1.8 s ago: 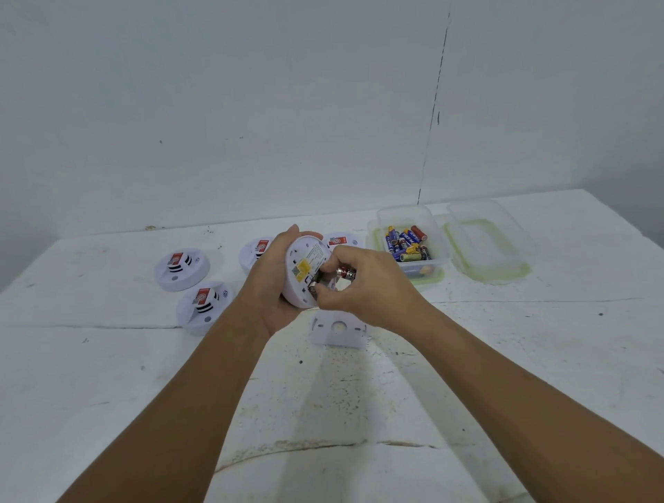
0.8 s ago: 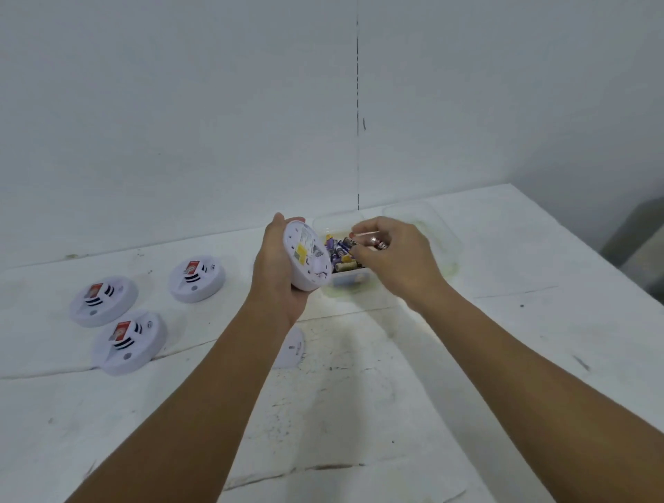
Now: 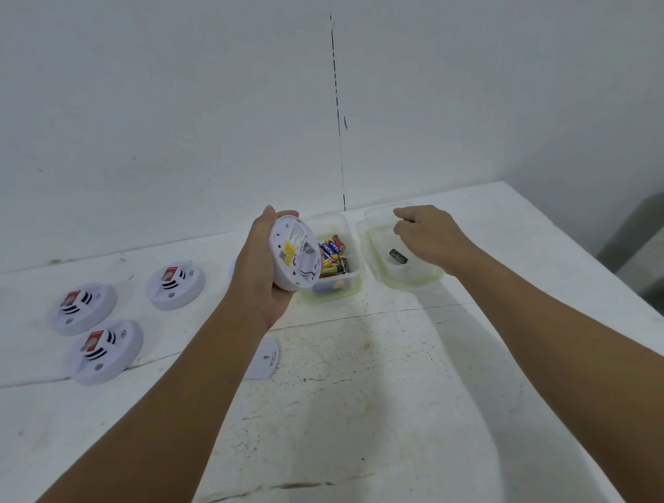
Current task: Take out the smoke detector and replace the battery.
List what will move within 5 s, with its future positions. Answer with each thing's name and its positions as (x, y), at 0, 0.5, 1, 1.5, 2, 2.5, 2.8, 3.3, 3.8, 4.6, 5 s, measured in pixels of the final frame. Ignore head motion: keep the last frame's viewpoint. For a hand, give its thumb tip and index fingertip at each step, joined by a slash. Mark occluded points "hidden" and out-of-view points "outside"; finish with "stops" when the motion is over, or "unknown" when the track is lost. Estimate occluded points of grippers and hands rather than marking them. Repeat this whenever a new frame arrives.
white round smoke detector: (296, 253) (271, 256) (264, 254) (263, 261) (264, 264) (245, 274) (232, 290) (223, 304) (220, 298) (225, 285) (229, 282)
black AA battery: hidden hidden hidden hidden hidden (291, 225) (259, 266) (246, 293) (236, 302) (241, 291) (248, 286)
left hand: (272, 211)/(297, 217) (244, 217)/(271, 221) (238, 216)/(266, 223) (239, 224)/(265, 231) (240, 226)/(266, 231) (219, 237)/(246, 243) (200, 255)/(229, 255) (191, 266)/(223, 266) (188, 258)/(221, 259) (195, 244)/(223, 250) (201, 238)/(227, 246)
right hand: (413, 230)/(413, 221) (403, 217)/(392, 205) (341, 248)/(333, 251) (351, 256)/(347, 247) (350, 259)/(347, 247) (286, 240)/(299, 210) (248, 283)/(263, 247) (237, 318)/(243, 277) (242, 297)/(235, 280) (250, 282)/(247, 267) (259, 279)/(257, 258)

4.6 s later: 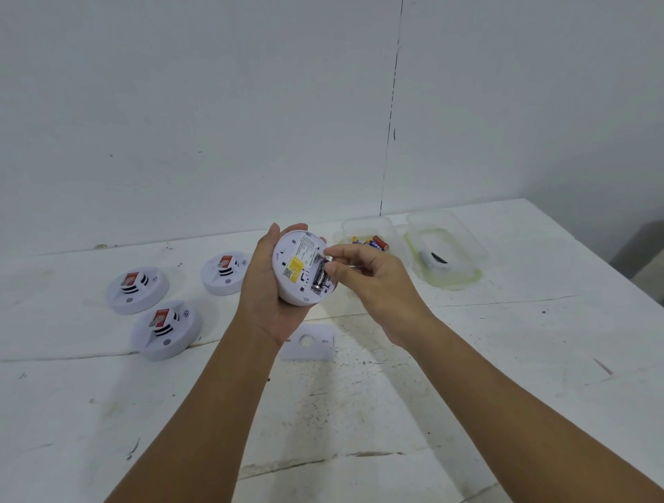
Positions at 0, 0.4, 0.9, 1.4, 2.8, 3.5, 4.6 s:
white round smoke detector: (305, 268) (309, 264) (316, 256) (317, 257) (318, 253) (331, 251) (326, 251)
black AA battery: (322, 273) (327, 270) (334, 263) (335, 261) (329, 264) (340, 262) (335, 260)
left hand: (280, 228)/(307, 235) (286, 224)/(312, 232) (293, 214)/(321, 223) (295, 215)/(322, 224) (298, 213)/(320, 224) (316, 215)/(336, 224) (310, 215)/(330, 224)
right hand: (330, 265)/(327, 252) (338, 263)/(337, 245) (339, 258)/(341, 243) (341, 262)/(342, 242) (363, 240)/(355, 231) (373, 258)/(371, 259) (369, 265)/(378, 261)

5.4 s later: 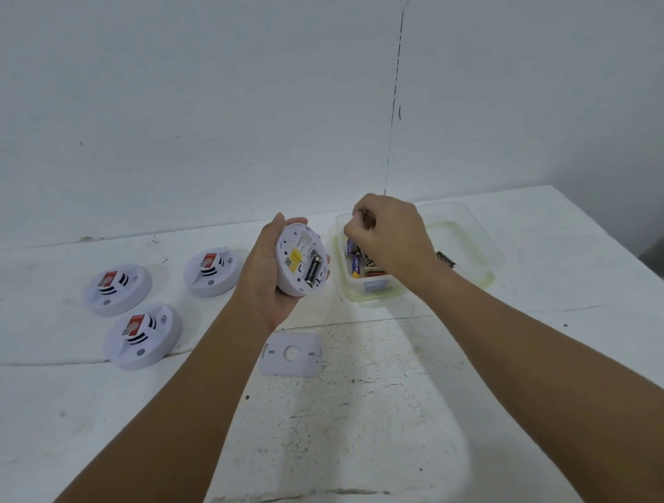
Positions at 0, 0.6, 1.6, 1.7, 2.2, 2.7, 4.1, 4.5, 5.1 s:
white round smoke detector: (302, 259) (288, 296) (285, 292) (285, 290) (286, 285) (288, 286) (232, 311) (220, 306) (248, 311)
white plastic mounting plate: (292, 354) (292, 354) (292, 354) (292, 354) (292, 354) (292, 354) (288, 355) (277, 307) (250, 315)
black AA battery: (314, 271) (305, 305) (309, 300) (309, 298) (311, 292) (312, 289) (249, 319) (239, 313) hidden
black AA battery: (367, 220) (316, 291) (295, 304) (296, 301) (297, 295) (301, 293) (242, 317) (231, 312) hidden
left hand: (284, 218)/(307, 228) (257, 256)/(286, 258) (255, 253)/(287, 255) (256, 249)/(289, 250) (260, 244)/(295, 246) (261, 246)/(294, 249) (211, 268)/(235, 271) (191, 265)/(218, 264) (219, 262)/(256, 271)
right hand: (359, 220)/(358, 225) (329, 297)/(320, 284) (293, 325)/(300, 293) (294, 322)/(304, 293) (296, 314)/(305, 285) (303, 307)/(308, 285) (287, 371)/(289, 332) (275, 328)/(271, 279) (250, 329)/(243, 291)

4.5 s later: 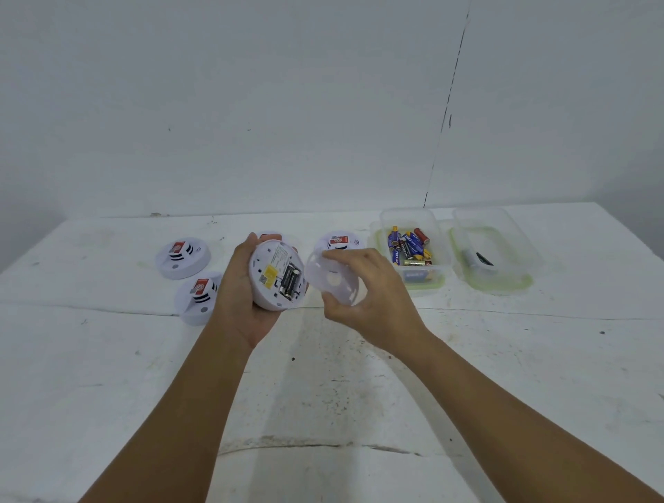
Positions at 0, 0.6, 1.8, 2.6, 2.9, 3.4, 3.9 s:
white round smoke detector: (278, 275) (305, 279) (305, 278) (304, 279) (304, 279) (304, 280) (294, 273)
white plastic mounting plate: (332, 277) (312, 279) (311, 277) (309, 276) (310, 277) (310, 279) (306, 274)
left hand: (260, 235)/(279, 239) (285, 234)/(315, 245) (287, 232)/(315, 243) (289, 233)/(314, 244) (291, 232)/(323, 247) (291, 235)/(319, 250) (284, 228)/(306, 236)
right hand: (327, 297)/(327, 254) (308, 294)/(304, 260) (302, 287)/(302, 254) (298, 286)/(301, 252) (298, 285)/(313, 240) (297, 286)/(310, 249) (302, 271)/(304, 244)

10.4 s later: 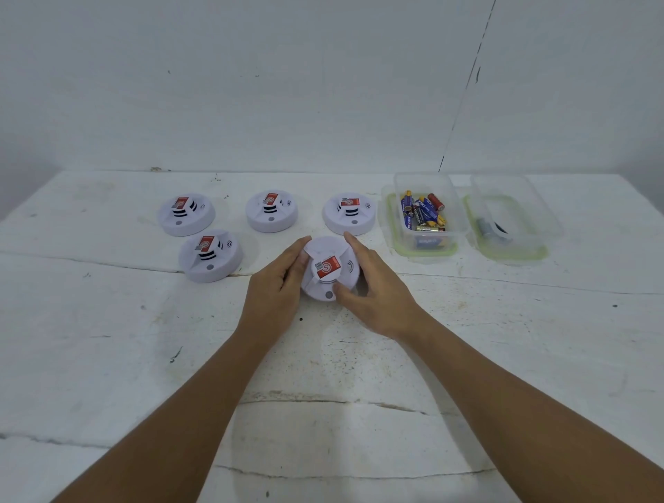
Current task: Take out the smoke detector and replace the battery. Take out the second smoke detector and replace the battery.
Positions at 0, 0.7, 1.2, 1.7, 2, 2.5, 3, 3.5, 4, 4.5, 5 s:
white round smoke detector: (329, 268) (330, 268) (329, 267) (329, 268) (330, 267) (329, 268) (329, 268) (311, 254) (303, 253) stops
white round smoke detector: (211, 255) (211, 255) (211, 255) (211, 255) (211, 255) (211, 255) (211, 255) (211, 255) (211, 255) (202, 246) (230, 240)
left hand: (304, 255)/(307, 240) (304, 256)/(307, 238) (303, 257)/(306, 239) (303, 255)/(306, 238) (303, 255)/(306, 238) (304, 255)/(307, 237) (300, 255)/(307, 243) (286, 239)/(286, 232) (255, 236)/(246, 217) (237, 250)/(218, 222) (227, 216)/(267, 207)
right hand: (335, 285)/(348, 232) (335, 283)/(345, 233) (351, 279)/(347, 236) (342, 282)/(345, 234) (340, 283)/(345, 234) (340, 283)/(346, 234) (328, 307)/(345, 243) (306, 275)/(330, 231) (311, 273)/(335, 232) (319, 264)/(327, 239) (247, 249)/(259, 210)

